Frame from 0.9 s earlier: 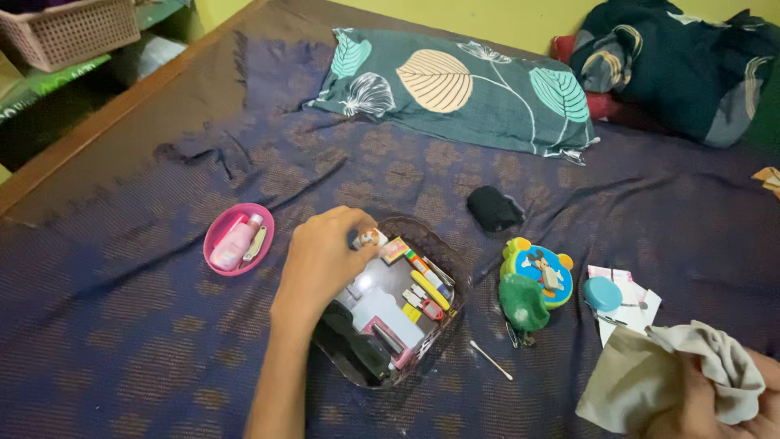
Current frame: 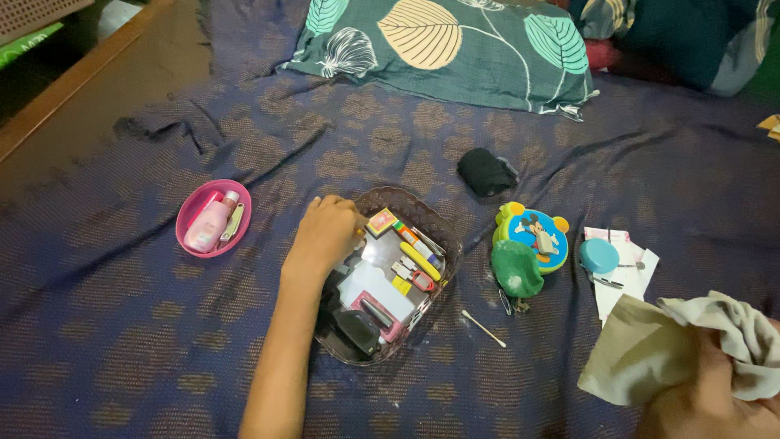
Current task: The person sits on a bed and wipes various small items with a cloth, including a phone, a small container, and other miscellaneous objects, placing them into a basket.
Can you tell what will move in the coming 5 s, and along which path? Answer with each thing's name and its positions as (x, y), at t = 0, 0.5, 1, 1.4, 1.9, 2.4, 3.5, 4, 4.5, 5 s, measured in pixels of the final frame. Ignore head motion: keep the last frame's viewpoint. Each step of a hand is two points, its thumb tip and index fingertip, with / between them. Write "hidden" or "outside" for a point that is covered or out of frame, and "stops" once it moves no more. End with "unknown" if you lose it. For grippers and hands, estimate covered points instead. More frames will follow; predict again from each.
grey-beige wiping cloth: (682, 345) (703, 351) (697, 380) (700, 392) (694, 385) (675, 373) (625, 355) (614, 381) (557, 404) (529, 386)
small green pouch: (517, 268) (517, 268) (517, 268) (517, 268) (482, 269) (480, 276) stops
small gold metal ornament: (522, 306) (522, 306) (522, 306) (522, 306) (522, 306) hidden (540, 316) (545, 355) hidden hidden
left hand: (359, 241)/(365, 227) (380, 229)/(376, 209) (465, 273)/(469, 257) (525, 354)/(569, 338) (491, 300)/(498, 283) (506, 318)/(505, 304) (531, 318)/(536, 309) (514, 368)/(503, 361) (525, 384)/(525, 377) (504, 379)/(501, 365)
right hand: (704, 317)/(707, 307) (739, 341)/(740, 324) (694, 367)/(697, 338) (699, 380)/(695, 353) (693, 379)/(691, 351) (678, 370)/(674, 339) (621, 352)/(623, 307) (620, 397)/(627, 346) (543, 403)/(559, 357) (502, 376)/(515, 347)

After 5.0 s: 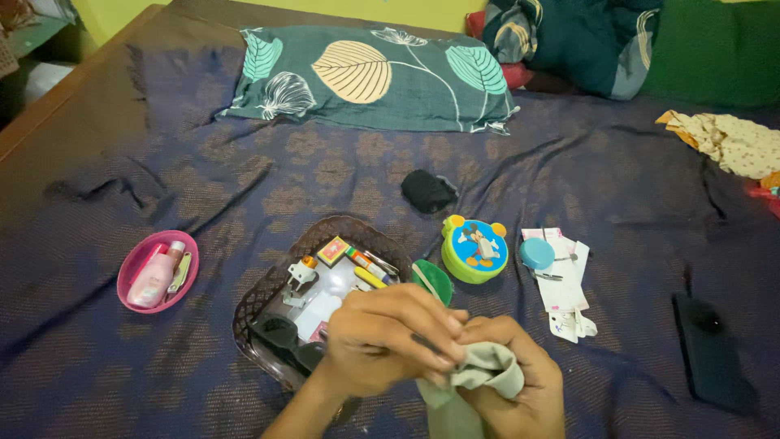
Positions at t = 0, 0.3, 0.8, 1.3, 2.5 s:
grey-beige wiping cloth: (478, 376) (482, 341) (488, 336) (491, 346) (594, 331)
left hand: (442, 370)/(437, 357) (434, 302)/(436, 288) (343, 295)/(336, 296) outside/(290, 436) (355, 269)/(363, 252)
right hand: (454, 372)/(461, 342) (483, 334)/(481, 305) (485, 321)/(487, 291) (473, 343)/(478, 307) (607, 311)/(624, 294)

